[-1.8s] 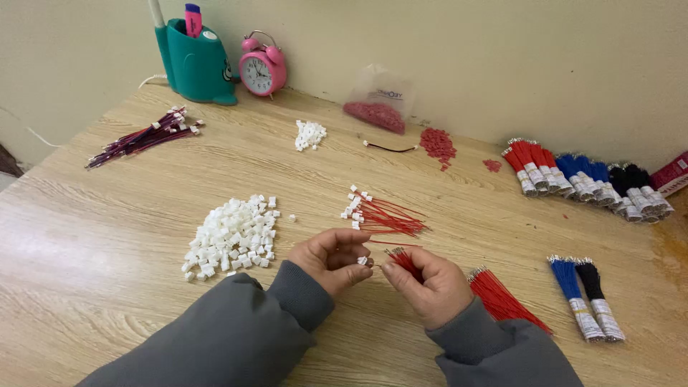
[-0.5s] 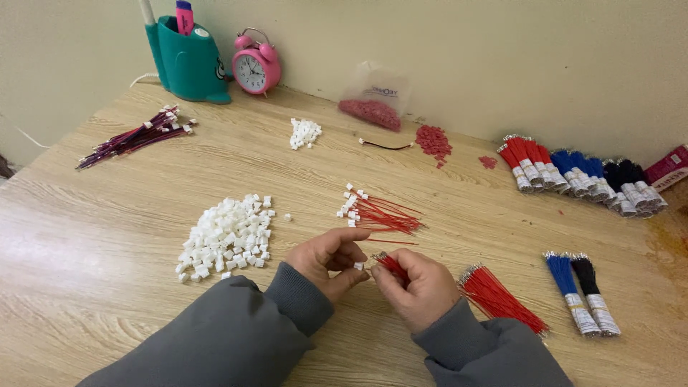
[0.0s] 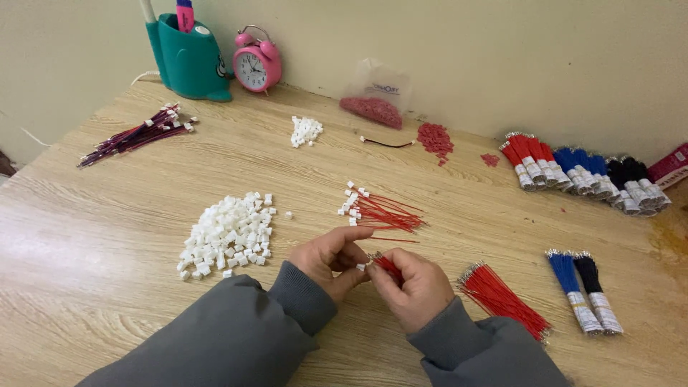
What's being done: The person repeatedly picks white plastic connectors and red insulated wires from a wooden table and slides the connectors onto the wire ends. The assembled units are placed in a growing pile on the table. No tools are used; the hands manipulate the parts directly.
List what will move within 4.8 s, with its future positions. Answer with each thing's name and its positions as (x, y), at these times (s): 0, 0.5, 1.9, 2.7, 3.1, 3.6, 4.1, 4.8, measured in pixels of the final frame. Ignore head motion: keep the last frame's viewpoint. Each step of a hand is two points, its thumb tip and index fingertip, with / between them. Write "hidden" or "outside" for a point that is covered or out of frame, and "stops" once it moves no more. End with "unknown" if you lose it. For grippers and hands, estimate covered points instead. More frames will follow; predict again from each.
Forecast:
bunch of red wires: (388, 268) (382, 227) (398, 216) (399, 235) (400, 236) (399, 239) (389, 243) (398, 226)
white plastic connector: (360, 267) (346, 232) hidden hidden hidden hidden hidden hidden
white plastic connector: (288, 214) hidden hidden hidden (360, 236) (363, 236) (363, 237) (343, 241)
red wire: (372, 268) (364, 236) hidden hidden hidden hidden hidden hidden
red wire: hidden hidden hidden hidden hidden (379, 243) (370, 241) (357, 255)
left hand: (369, 272)/(371, 235) (304, 222)/(306, 206) (362, 232)/(370, 221) (368, 235)/(369, 233) (361, 238)/(365, 223) (365, 242)/(365, 223) (365, 243)/(365, 225) (240, 303)/(185, 201)
right hand: (372, 268)/(375, 271) (377, 233)/(381, 230) (404, 213)/(394, 223) (382, 237)/(380, 239) (381, 241)/(382, 243) (380, 245)/(383, 245) (374, 245)/(374, 245) (394, 232)/(386, 226)

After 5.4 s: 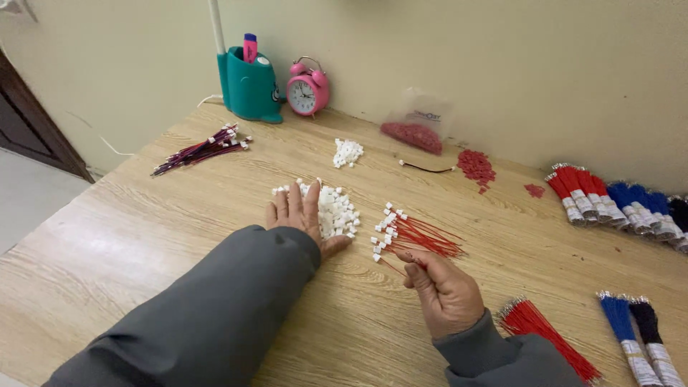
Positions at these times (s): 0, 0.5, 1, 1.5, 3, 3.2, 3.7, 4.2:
bunch of red wires: (415, 260) (436, 245) (480, 233) (409, 250) (425, 255) stops
white plastic connector: hidden (297, 253) (297, 253) (297, 253) (386, 246) (387, 248) (395, 255) (385, 248)
left hand: (348, 241)/(316, 182) (293, 242)/(297, 239) (428, 323)/(410, 255) (282, 256)/(282, 235) (382, 239)/(379, 239) (380, 240)/(390, 241) (388, 250)/(393, 250) (379, 243)/(384, 247)
right hand: (412, 265)/(401, 255) (435, 253)/(426, 249) (481, 237)/(471, 234) (405, 258)/(401, 248) (404, 258)/(406, 257) (405, 258)/(406, 259) (401, 261)/(405, 249) (404, 257)/(405, 259)

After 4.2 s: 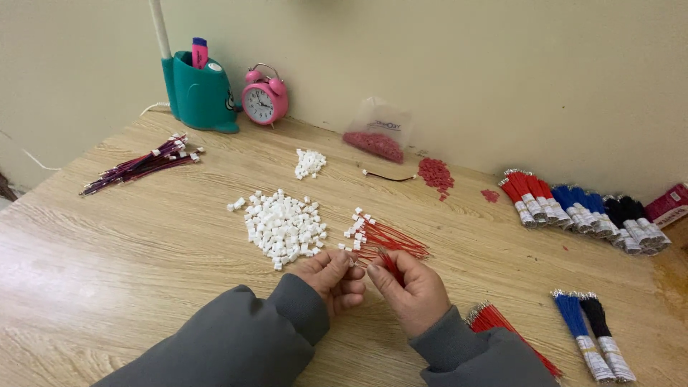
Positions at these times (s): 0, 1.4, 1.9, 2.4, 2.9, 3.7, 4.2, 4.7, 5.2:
bunch of red wires: (390, 266) (384, 274) (384, 272) (390, 273) (388, 268) (387, 275) (382, 266) (379, 277) (375, 282)
white plastic connector: hidden hidden hidden hidden hidden hidden hidden (336, 280) (354, 278)
left hand: (346, 256)/(352, 260) (352, 263)/(356, 266) (350, 263)/(360, 265) (352, 268)/(359, 263) (350, 267)/(359, 263) (353, 270)/(360, 266) (353, 264)/(353, 266) (331, 235)/(349, 243) (346, 255)/(360, 248)
right hand: (372, 270)/(373, 272) (369, 275)/(373, 278) (369, 274)/(371, 279) (373, 273)/(374, 278) (373, 272)/(380, 280) (370, 274)/(373, 279) (376, 263)/(374, 276) (363, 280)/(362, 271) (365, 286)/(356, 272)

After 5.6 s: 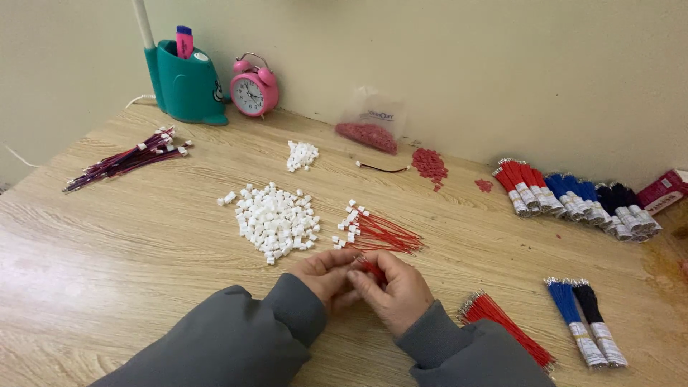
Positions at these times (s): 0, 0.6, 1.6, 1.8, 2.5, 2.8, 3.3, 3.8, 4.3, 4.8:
bunch of red wires: (372, 270) (370, 273) (380, 265) (385, 263) (386, 266) (383, 270) (374, 272) (390, 248) (393, 241) (390, 239)
white plastic connector: hidden hidden hidden hidden (351, 261) (351, 263) (353, 265) (343, 275) stops
red wire: hidden hidden hidden hidden (361, 269) (360, 270) (358, 268) (363, 283) stops
left hand: (353, 271)/(354, 255) (354, 269)/(364, 274) (350, 257)/(349, 259) (347, 259)/(351, 259) (344, 263)/(352, 251) (346, 263)/(354, 252) (348, 265)/(354, 257) (285, 244)/(287, 235) (307, 250)/(306, 241) (311, 254)/(307, 251)
right hand: (353, 277)/(354, 270) (357, 285)/(359, 280) (364, 267)/(363, 269) (367, 264)/(370, 272) (363, 267)/(368, 272) (368, 272)/(367, 267) (361, 270)/(366, 276) (383, 253)/(379, 242) (387, 249)/(380, 238) (388, 248)/(387, 241)

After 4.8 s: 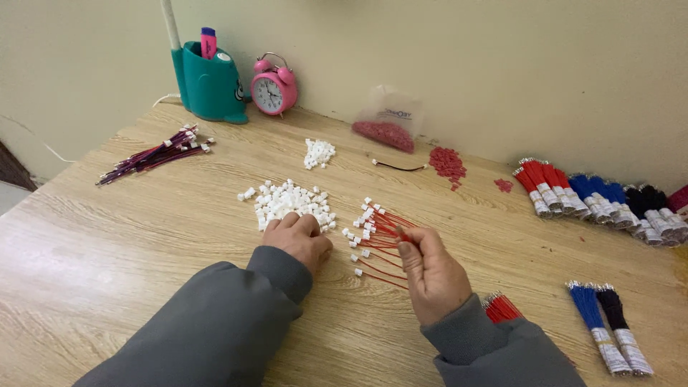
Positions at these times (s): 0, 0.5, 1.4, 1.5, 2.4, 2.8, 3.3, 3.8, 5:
bunch of red wires: (406, 238) (383, 257) (392, 261) (394, 261) (388, 261) (396, 261) (395, 264) (390, 261) (401, 238)
white plastic connector: hidden hidden hidden hidden (367, 259) (366, 260) (363, 258) (363, 259) (359, 273)
red wire: hidden hidden hidden hidden hidden hidden (374, 265) (376, 263) (390, 282)
left hand: (327, 251)/(324, 248) (353, 264)/(350, 259) (364, 260)/(364, 259) (363, 261)/(364, 258) (359, 259)/(364, 249) (358, 260)/(360, 255) (355, 258)/(363, 249) (356, 262)/(363, 250) (344, 237)/(351, 236)
right hand: (404, 246)/(404, 240) (381, 264)/(380, 271) (378, 266)/(381, 267) (379, 262)/(381, 266) (376, 268)/(380, 273) (378, 265)/(381, 271) (376, 267)/(381, 273) (378, 267)/(383, 270) (398, 246)/(390, 240)

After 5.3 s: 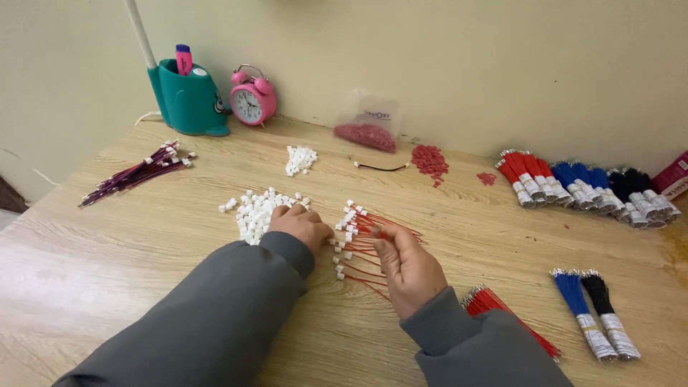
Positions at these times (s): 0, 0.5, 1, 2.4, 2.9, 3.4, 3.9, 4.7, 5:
bunch of red wires: (380, 233) (357, 253) (355, 265) (375, 263) (372, 264) (372, 264) (361, 267) (377, 247) (364, 258)
white plastic connector: hidden hidden hidden (336, 262) (337, 258) (339, 260) (345, 265) (341, 279) (341, 279)
red wire: hidden hidden hidden hidden (348, 267) (349, 266) (351, 267) (358, 286) (358, 286)
left hand: (324, 236)/(330, 235) (326, 252)/(332, 249) (345, 265)/(349, 265) (336, 270)/(341, 255) (331, 263)/(339, 250) (332, 265)/(339, 253) (339, 269)/(342, 260) (304, 257)/(305, 250) (305, 258)/(303, 253)
right hand: (380, 243)/(377, 234) (358, 261)/(356, 263) (355, 272)/(352, 274) (361, 268)/(369, 279) (356, 268)/(361, 276) (355, 267)/(362, 277) (353, 272)/(355, 272) (374, 256)/(375, 247) (362, 264)/(364, 267)

